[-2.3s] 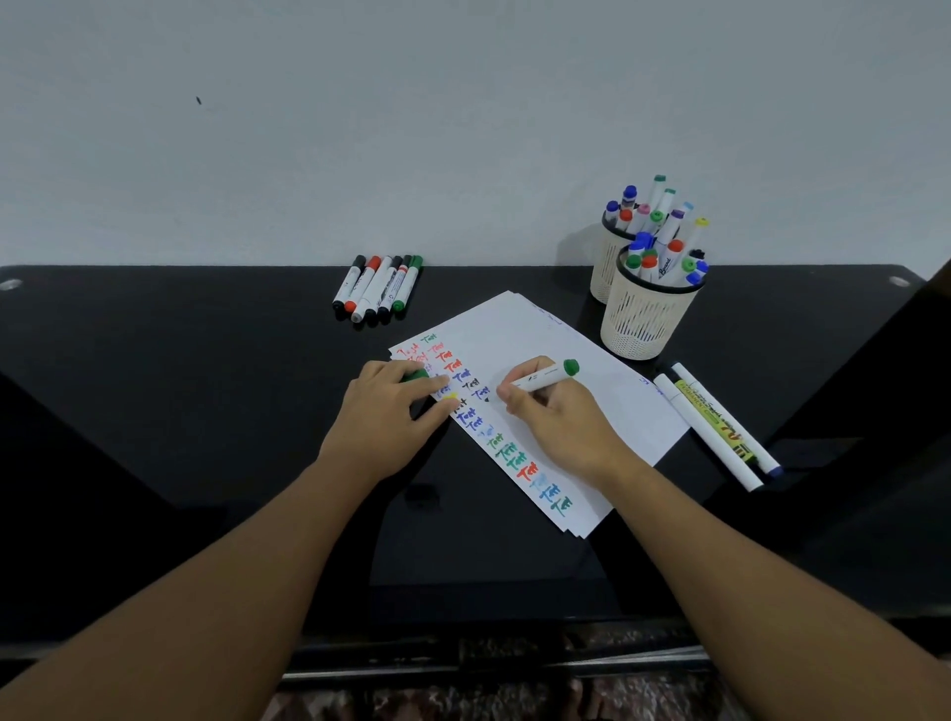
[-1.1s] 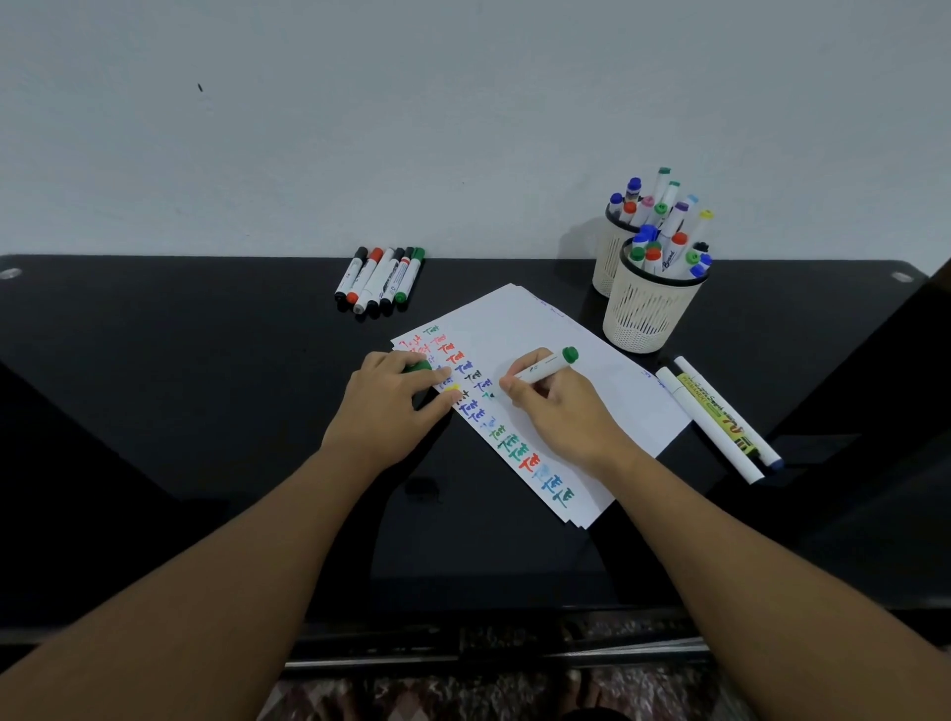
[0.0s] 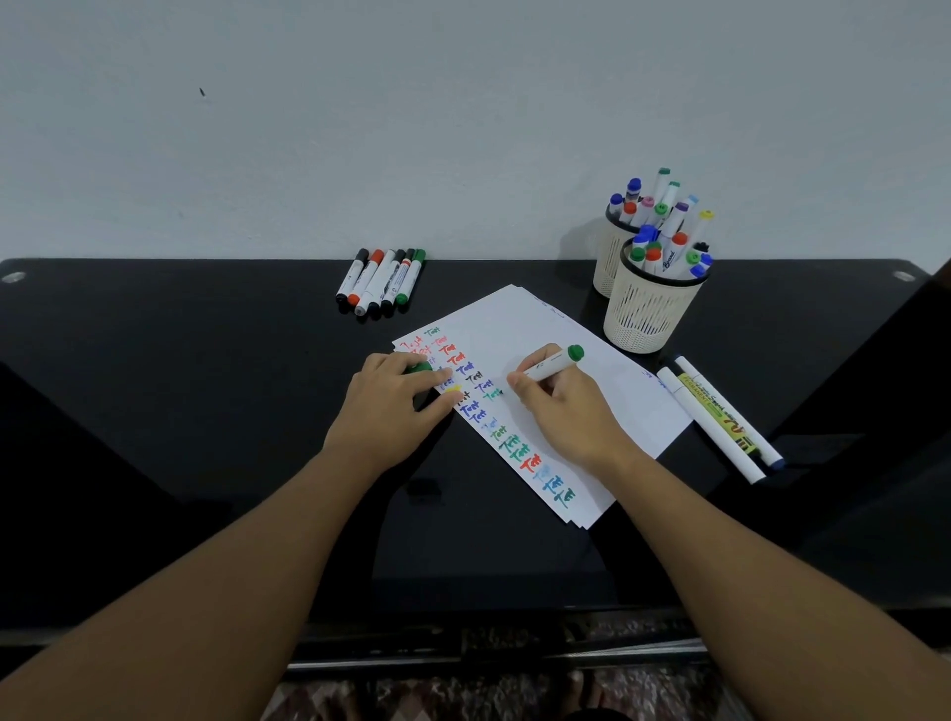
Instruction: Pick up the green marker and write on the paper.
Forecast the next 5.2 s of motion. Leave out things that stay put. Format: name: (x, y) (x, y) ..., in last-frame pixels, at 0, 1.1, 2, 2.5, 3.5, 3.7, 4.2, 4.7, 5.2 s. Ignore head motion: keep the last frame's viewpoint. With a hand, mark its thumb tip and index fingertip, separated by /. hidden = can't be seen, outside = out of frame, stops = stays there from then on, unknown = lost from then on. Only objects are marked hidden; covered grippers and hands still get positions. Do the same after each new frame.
white marker with green end: (548, 364) (516, 367) (505, 364) (482, 375) (504, 359) (509, 355) (586, 244) (695, 144) (676, 174)
green marker cap: (421, 367) (423, 357) (435, 359) (448, 369) (494, 310) (503, 298) (557, 287) (654, 184) hidden
left hand: (452, 394)/(446, 371) (411, 365)/(415, 353) (419, 370)/(425, 353) (431, 376)/(434, 350) (448, 391)/(428, 376) (449, 391)/(434, 362) (451, 391)/(436, 369) (488, 348)/(467, 310) (523, 356)/(511, 327)
right hand: (513, 369)/(517, 375) (504, 369)/(493, 341) (502, 370)/(486, 355) (477, 377)/(461, 343) (492, 361)/(453, 330) (506, 340)/(475, 318) (563, 246)/(574, 254) (692, 121)/(695, 140) (665, 166)/(679, 170)

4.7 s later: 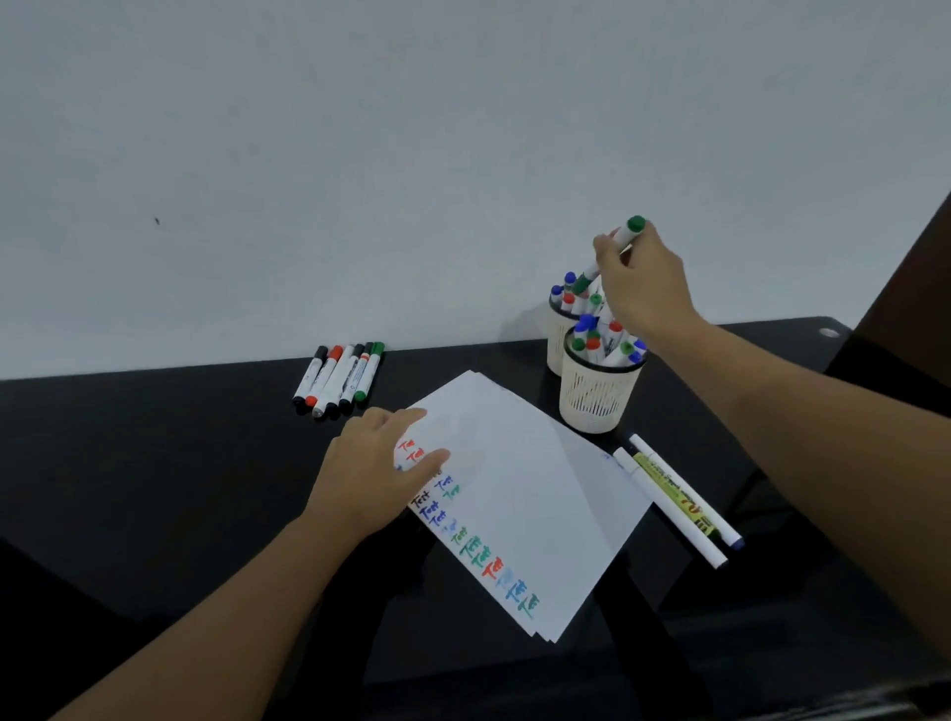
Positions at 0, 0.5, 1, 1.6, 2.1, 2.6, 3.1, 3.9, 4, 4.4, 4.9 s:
white marker with green end: (612, 250) (604, 268) hidden hidden hidden hidden hidden hidden hidden hidden hidden
white marker with green end: (369, 372) (369, 372) (369, 372) (369, 372) (370, 377) (361, 385) (454, 405) (427, 463) (431, 467) (444, 462) (487, 461)
green marker cap: (377, 348) (377, 348) (377, 348) (377, 348) (376, 357) (386, 399) (420, 425) (409, 464) (412, 468) (412, 468) (412, 475)
left hand: (442, 450)/(420, 410) (481, 451)/(467, 420) (464, 450)/(451, 418) (385, 417)/(373, 394) (374, 395)/(349, 387) (350, 368)/(344, 365) (404, 419)/(393, 365) (395, 478)/(398, 454) (399, 483)/(405, 458) (400, 483)/(401, 468) (410, 491)/(414, 452)
right hand: (606, 233)/(613, 245) (593, 263)/(607, 264) (551, 270)/(556, 268) (447, 460)/(444, 443) (450, 456)/(445, 442) (449, 450)/(459, 396) (438, 407)/(433, 409) (419, 463)/(419, 455) (418, 467)/(418, 460) (430, 467)/(428, 442) (462, 478)/(469, 453)

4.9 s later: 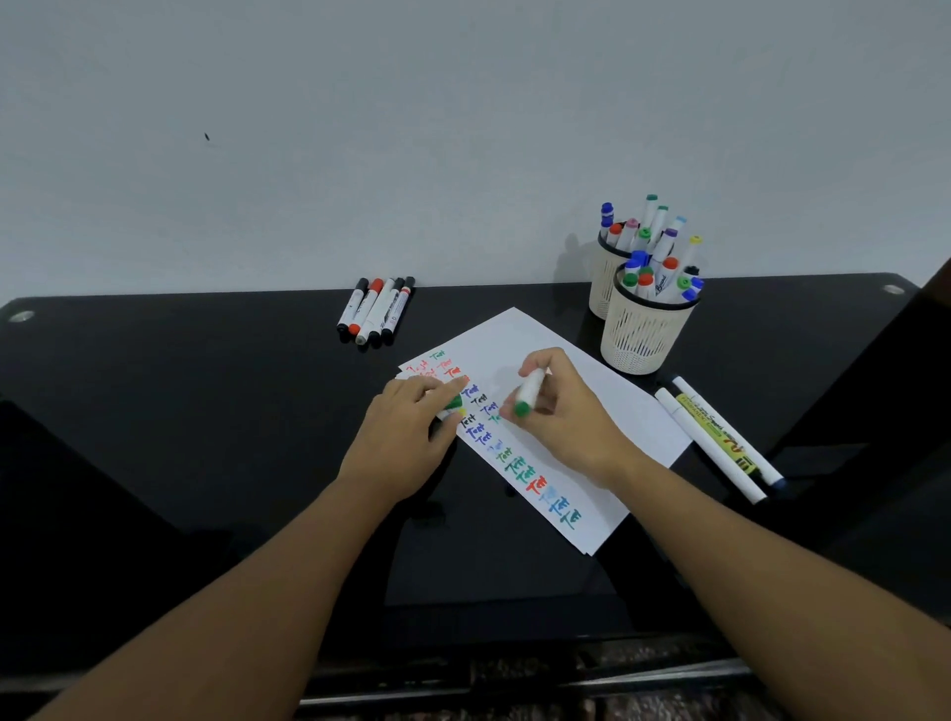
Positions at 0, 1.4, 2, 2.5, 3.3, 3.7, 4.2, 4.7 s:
white marker with green end: (530, 389) (557, 403) (561, 400) (561, 400) (563, 402) (543, 401) (539, 373) (513, 392)
green marker cap: (453, 403) (449, 413) (449, 413) (451, 412) (443, 402) (443, 391) (446, 384) (450, 384)
left hand: (453, 414)/(458, 378) (460, 417)/(458, 387) (461, 417)/(457, 387) (461, 416)/(457, 387) (448, 413)/(438, 368) (431, 399)/(433, 386) (429, 393)/(435, 380) (432, 398)/(441, 380)
right hand: (506, 404)/(514, 380) (526, 402)/(521, 420) (532, 398)/(528, 421) (534, 396)/(529, 407) (540, 394)/(529, 389) (531, 386)/(516, 363) (530, 392)/(510, 359) (517, 399)/(505, 382)

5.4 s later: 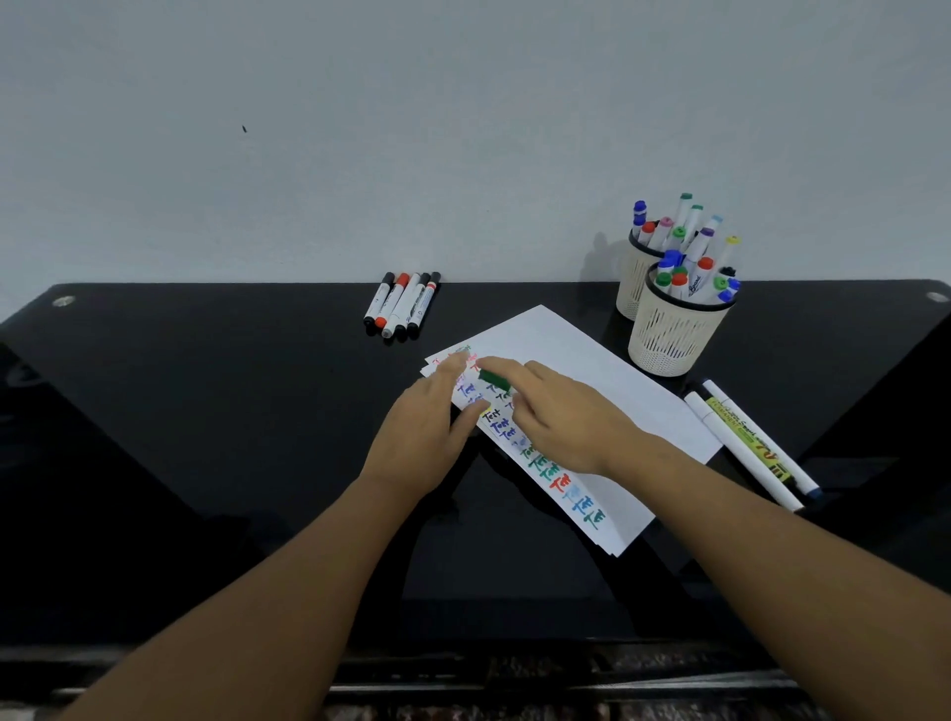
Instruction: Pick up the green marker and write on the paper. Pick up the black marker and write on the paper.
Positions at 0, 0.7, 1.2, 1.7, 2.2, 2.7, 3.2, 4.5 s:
white marker with green end: (514, 389) (571, 387) (585, 372) (593, 313) (715, 162) (713, 201) hidden (712, 225)
green marker cap: (495, 381) (557, 369) (579, 352) (630, 282) (683, 211) hidden hidden hidden
left hand: (482, 402)/(465, 352) (504, 424)/(477, 383) (514, 420)/(499, 380) (518, 423)/(500, 380) (519, 423)/(501, 382) (519, 420)/(500, 380) (521, 420)/(502, 379) (429, 326)/(411, 320)
right hand: (513, 391)/(480, 354) (557, 390)/(542, 354) (588, 381)/(553, 363) (578, 323)/(585, 326) (701, 167)/(706, 169) (696, 205)/(717, 196) (693, 184)/(703, 186) (521, 388)/(517, 373)

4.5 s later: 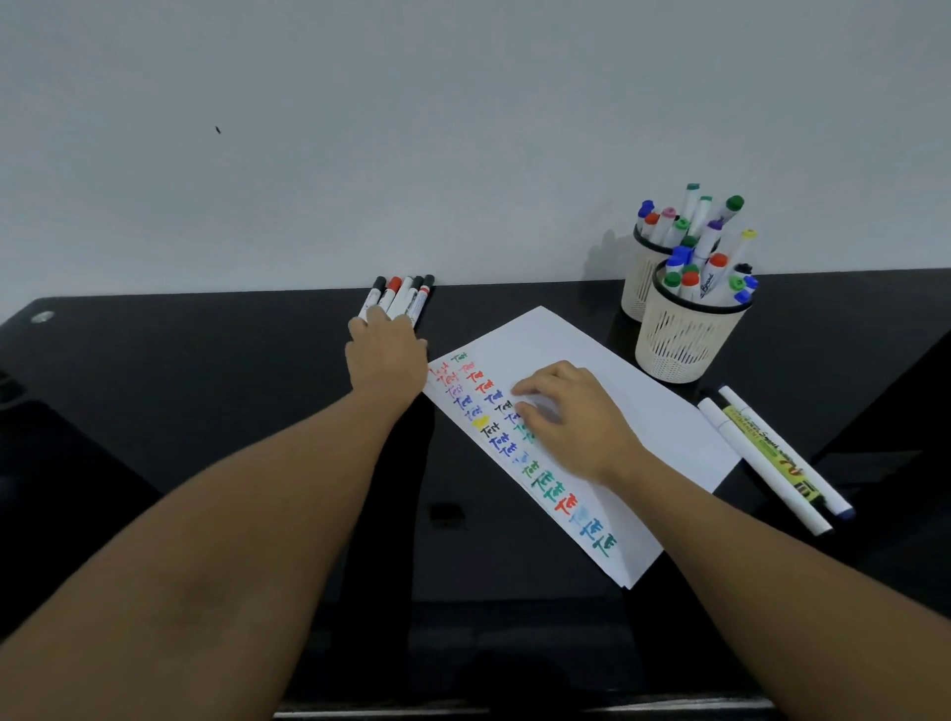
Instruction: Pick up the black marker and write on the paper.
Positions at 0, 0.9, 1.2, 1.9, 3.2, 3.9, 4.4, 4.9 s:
white marker with black end and red band: (419, 303) (460, 332) (513, 337) (509, 399) (609, 397) (614, 421) (610, 422) (620, 419)
black marker cap: hidden (471, 364) (473, 377) (479, 405) hidden hidden hidden hidden
left hand: (420, 334)/(401, 328) (448, 302)/(450, 280) (519, 340)/(519, 281) (477, 415)/(479, 392) (491, 429)/(482, 395) stops
right hand: (519, 400)/(515, 383) (506, 388)/(526, 328) (508, 344)/(498, 355) (496, 414)/(495, 389) (568, 386)/(567, 396) (564, 430)/(563, 433) (563, 429)/(563, 433) (571, 426)/(571, 430)

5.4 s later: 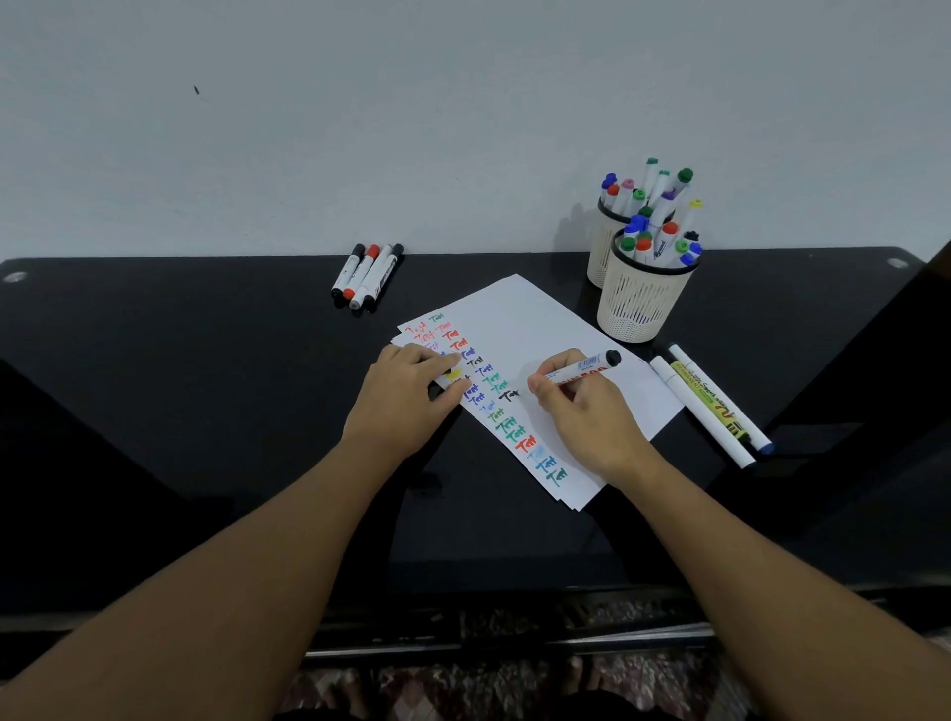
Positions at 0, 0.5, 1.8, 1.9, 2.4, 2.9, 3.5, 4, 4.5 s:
white marker with black end and red band: (578, 369) (580, 367) (519, 360) (521, 363) (492, 368) (501, 352) (498, 316) (600, 185) (674, 133)
black marker cap: hidden hidden (443, 354) (445, 352) (458, 360) (477, 336) (521, 284) (560, 239) (639, 189)
left hand: (461, 380)/(452, 354) (460, 380)/(454, 354) (431, 357)/(438, 343) (431, 355)/(439, 341) (448, 368)/(450, 327) (459, 382)/(443, 370) (463, 381)/(444, 358) stops
right hand: (537, 373)/(537, 378) (538, 370)/(540, 377) (509, 364)/(501, 347) (511, 368)/(501, 351) (484, 370)/(466, 334) (493, 350)/(463, 319) (512, 339)/(499, 306) (576, 196)/(594, 193) (666, 122)/(671, 150)

